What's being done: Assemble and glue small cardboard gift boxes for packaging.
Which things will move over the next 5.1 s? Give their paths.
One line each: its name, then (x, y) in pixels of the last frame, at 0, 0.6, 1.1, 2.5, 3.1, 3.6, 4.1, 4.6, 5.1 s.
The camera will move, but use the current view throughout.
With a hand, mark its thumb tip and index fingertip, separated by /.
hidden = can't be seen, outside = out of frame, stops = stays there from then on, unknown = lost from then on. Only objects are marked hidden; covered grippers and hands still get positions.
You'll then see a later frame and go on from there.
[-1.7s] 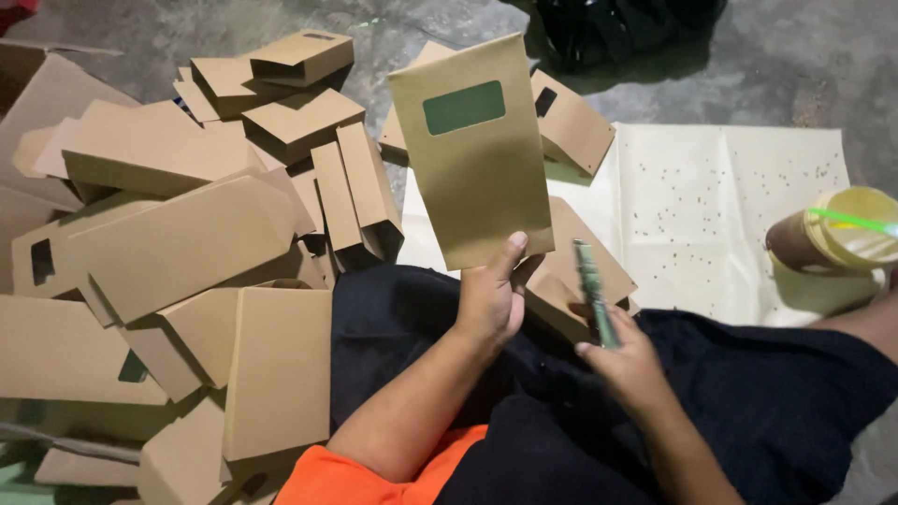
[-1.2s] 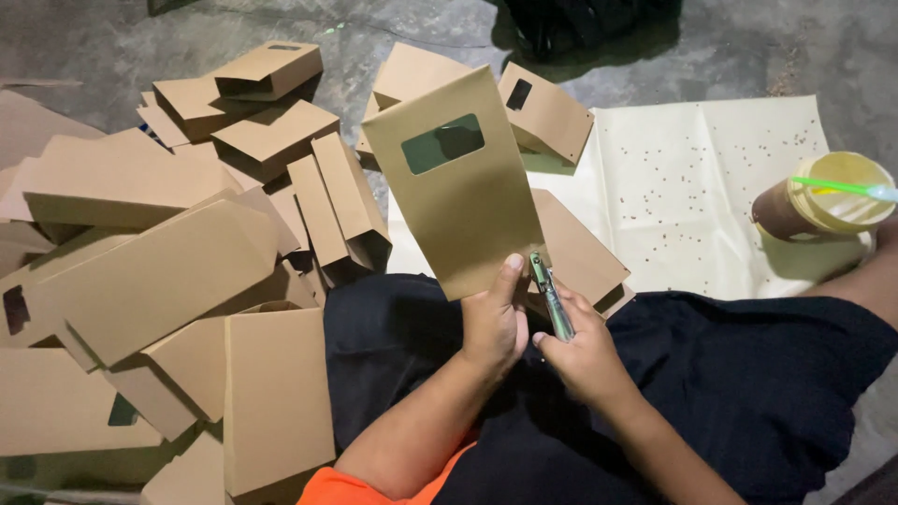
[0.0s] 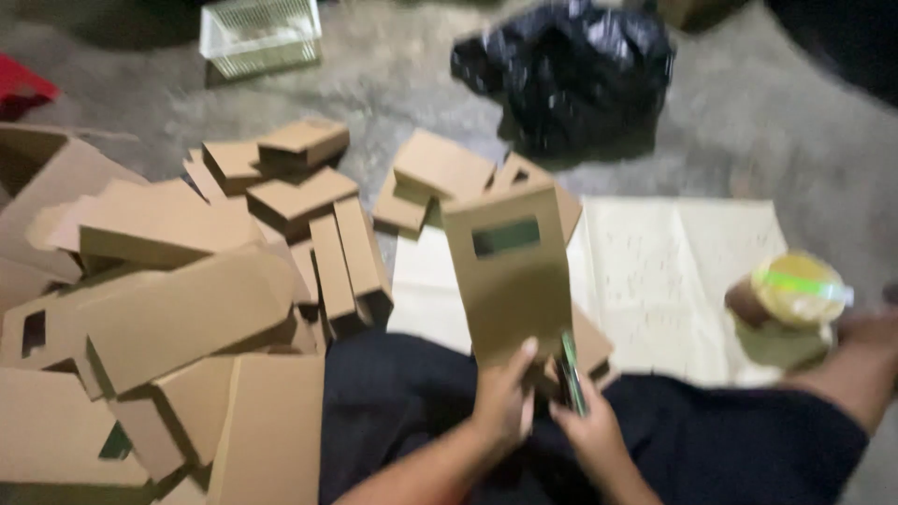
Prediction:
metal hole punch pliers: (571, 373) (628, 412) (579, 413) (577, 418) (578, 437) (581, 424) (727, 431) (642, 335) (644, 340)
kraft gift box with window: (511, 274) (582, 316) (536, 272) (583, 301) (578, 341) (571, 250) (441, 148) (448, 167) (448, 167)
kraft gift box with window: (519, 353) (519, 353) (519, 353) (519, 353) (519, 353) (519, 353) (519, 353) (532, 299) (656, 328)
left hand: (529, 352)/(526, 337) (542, 376)/(539, 375) (521, 342)/(523, 338) (554, 374)/(553, 376) (567, 335)/(535, 286) (546, 262)/(516, 219) (422, 153)/(403, 173) (530, 395)/(556, 363) (565, 367)/(559, 340)
right hand: (551, 413)/(562, 372) (609, 441)/(612, 413) (582, 466)/(578, 412) (563, 458)/(562, 428) (565, 481)/(563, 453) (577, 478)/(568, 426) (696, 469)/(692, 431) (632, 350)/(668, 333) (667, 355)/(659, 334)

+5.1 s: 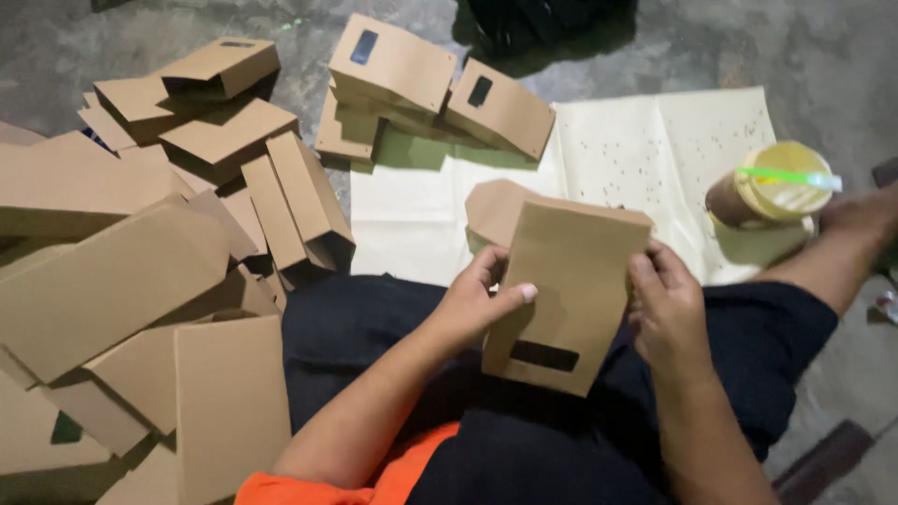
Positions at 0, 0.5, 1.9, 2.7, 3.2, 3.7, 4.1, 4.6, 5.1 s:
metal hole punch pliers: (621, 243) (620, 254) (620, 254) (626, 240) (655, 234) (599, 275) (541, 310) (526, 295) (520, 296)
kraft gift box with window: (564, 295) (530, 376) (502, 222) (454, 204) (441, 205) (395, 169) (394, 144) (423, 176) (430, 185)
left hand: (529, 288)/(522, 259) (515, 324)/(509, 324) (527, 290)/(525, 269) (483, 253)/(475, 250) (468, 256)/(457, 244) (458, 232)/(434, 209) (439, 187)/(423, 178) (486, 231)/(464, 214) (500, 253)/(481, 235)
right hand: (640, 262)/(633, 239) (604, 324)/(612, 304) (537, 305)/(546, 281) (614, 268)/(635, 258) (662, 238)/(644, 252) (576, 323)/(558, 300) (534, 357)/(517, 327) (514, 337)/(526, 307) (504, 335)/(515, 312)

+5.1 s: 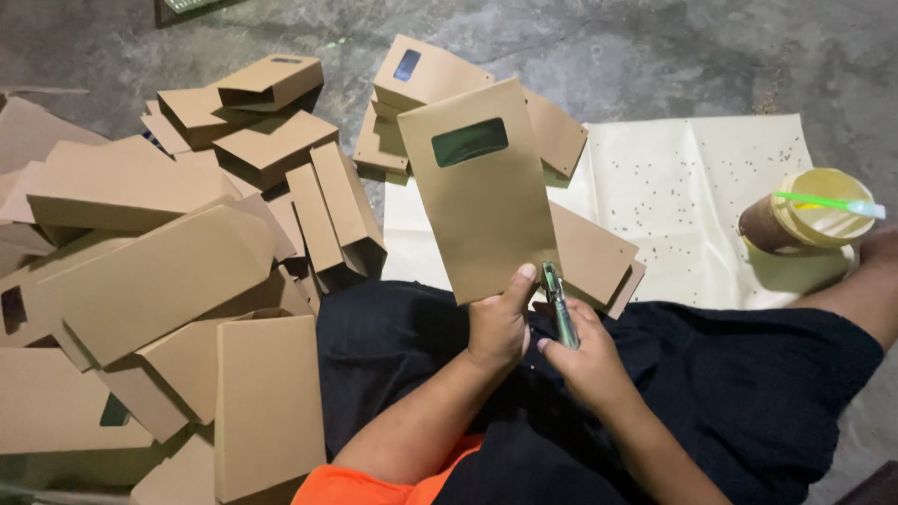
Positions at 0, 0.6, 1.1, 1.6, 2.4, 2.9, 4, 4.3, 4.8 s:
metal hole punch pliers: (557, 304) (557, 312) (556, 311) (616, 341) (548, 350) (543, 339) (552, 345) (590, 300) (696, 256)
kraft gift box with window: (480, 192) (474, 194) (487, 200) (556, 248) (532, 231) (539, 234) (556, 240) (529, 81) (511, 72)
left hand: (538, 262)/(518, 245) (525, 274)/(515, 256) (529, 278)/(524, 266) (529, 302)/(522, 311) (521, 291)/(518, 288) (528, 293)/(526, 291) (542, 246)/(517, 219) (513, 105)/(488, 108) (524, 148)/(484, 125)
right hand: (536, 345)/(547, 323) (541, 350)/(541, 309) (535, 342)/(557, 299) (606, 373)/(608, 348) (535, 393)/(539, 344) (529, 383)/(536, 338) (551, 385)/(545, 351) (592, 345)/(599, 300) (676, 264)/(717, 249)

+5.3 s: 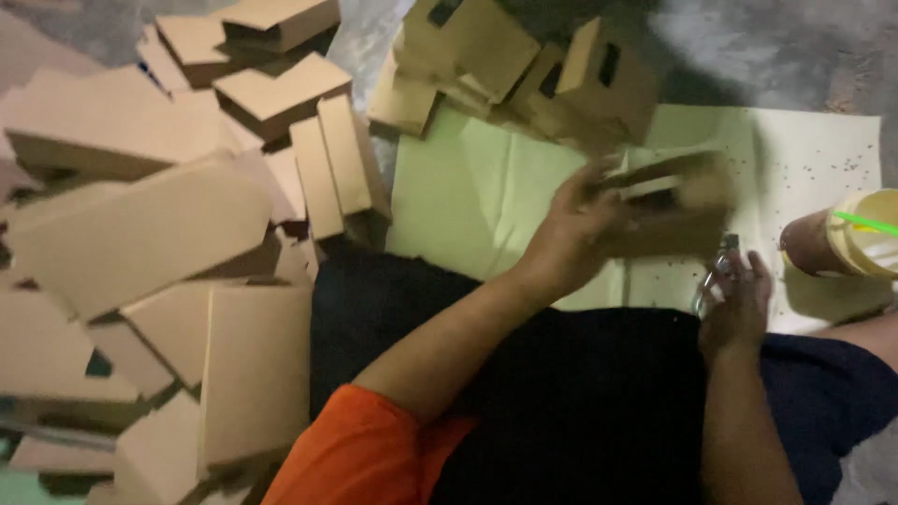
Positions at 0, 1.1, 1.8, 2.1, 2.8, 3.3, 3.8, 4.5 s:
kraft gift box with window: (470, 39) (470, 39) (470, 39) (470, 39) (470, 39) (470, 39) (470, 39) (479, 10)
kraft gift box with window: (608, 81) (608, 81) (608, 81) (608, 81) (608, 81) (608, 81) (608, 81) (627, 74)
kraft box with open flaps: (666, 206) (489, 181) (568, 235) (621, 236) (687, 233) (629, 245) (610, 244) (591, 245)
open-ended kraft box: (316, 180) (316, 180) (316, 180) (318, 139) (422, 135) (423, 137) (346, 129) (330, 123)
open-ended kraft box: (354, 160) (354, 160) (354, 160) (350, 130) (496, 197) (462, 206) (375, 195) (349, 196)
kraft gift box with window: (544, 91) (544, 91) (544, 91) (544, 91) (544, 91) (544, 91) (544, 91) (559, 76)
kraft gift box with punched holes: (449, 81) (449, 81) (449, 81) (449, 81) (449, 81) (449, 81) (449, 81) (457, 64)
kraft gift box with punched holes: (401, 98) (401, 98) (401, 98) (401, 98) (401, 98) (401, 98) (401, 98) (423, 39)
left hand: (585, 198)/(556, 163) (461, 197)/(449, 181) (456, 158)/(442, 130) (373, 149)/(321, 116) (449, 198)/(448, 156) (537, 209)/(538, 197) (436, 184)/(435, 163) (421, 72)/(383, 49)
right hand: (716, 259)/(718, 246) (560, 290)/(559, 277) (590, 262)/(594, 235) (643, 258)/(653, 241) (708, 264)/(715, 253) (668, 273)/(667, 255) (650, 264)/(653, 251) (619, 141)/(660, 95)

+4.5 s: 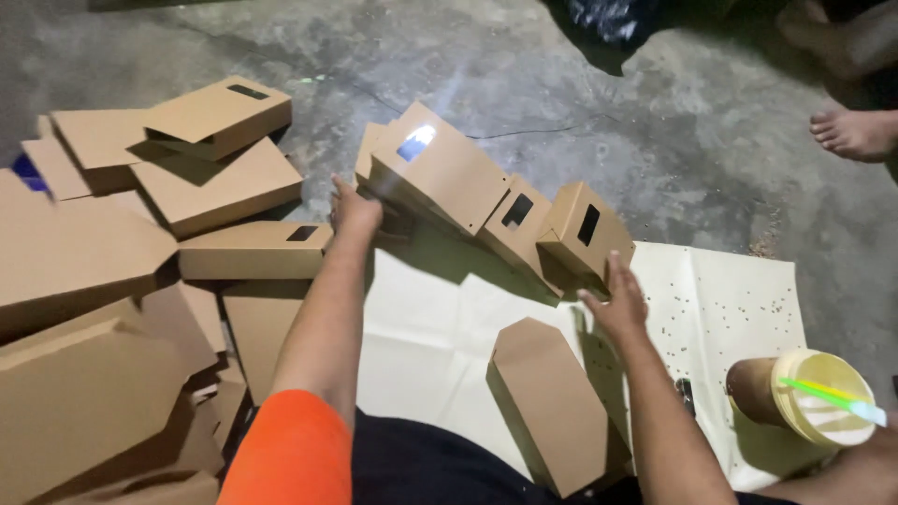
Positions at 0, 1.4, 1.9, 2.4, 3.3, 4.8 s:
kraft gift box with window: (439, 166) (475, 89) stops
kraft gift box with window: (585, 238) (625, 179) stops
kraft box with open flaps: (553, 404) (601, 486) outside outside outside (539, 452)
kraft gift box with window: (518, 229) (570, 163) stops
kraft gift box with punched holes: (414, 208) (455, 126) stops
kraft gift box with punched holes: (379, 175) (462, 155) stops
left hand: (374, 205)/(334, 178) (561, 499)/(571, 459) outside outside outside (482, 400)/(483, 378)
right hand: (577, 294)/(615, 254) outside/(668, 465) outside outside outside (617, 466)/(603, 439)

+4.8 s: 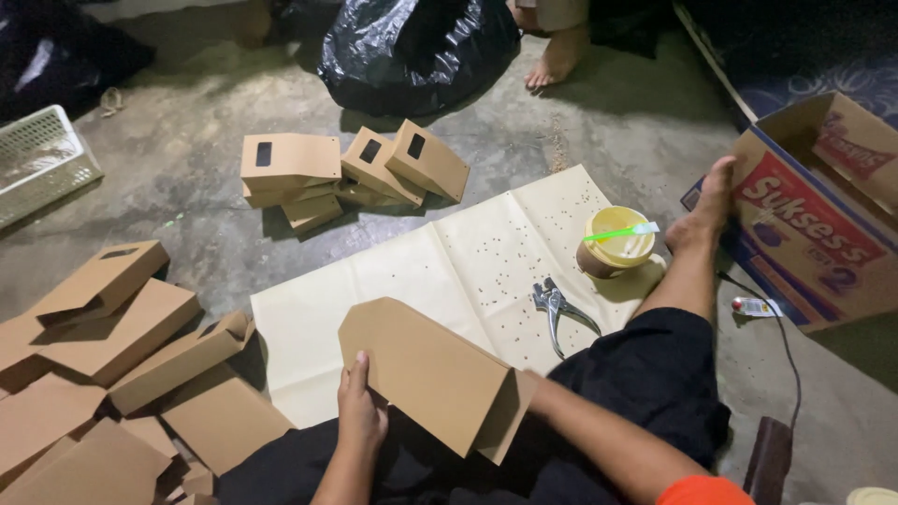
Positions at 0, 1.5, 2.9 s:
kraft box with open flaps: (435, 376) (399, 361) (322, 327)
left hand: (359, 355)/(364, 345) (322, 351)/(324, 346) (250, 332)/(273, 331)
right hand: (519, 363)/(505, 352) (509, 345)/(512, 321) (424, 344)/(420, 325)

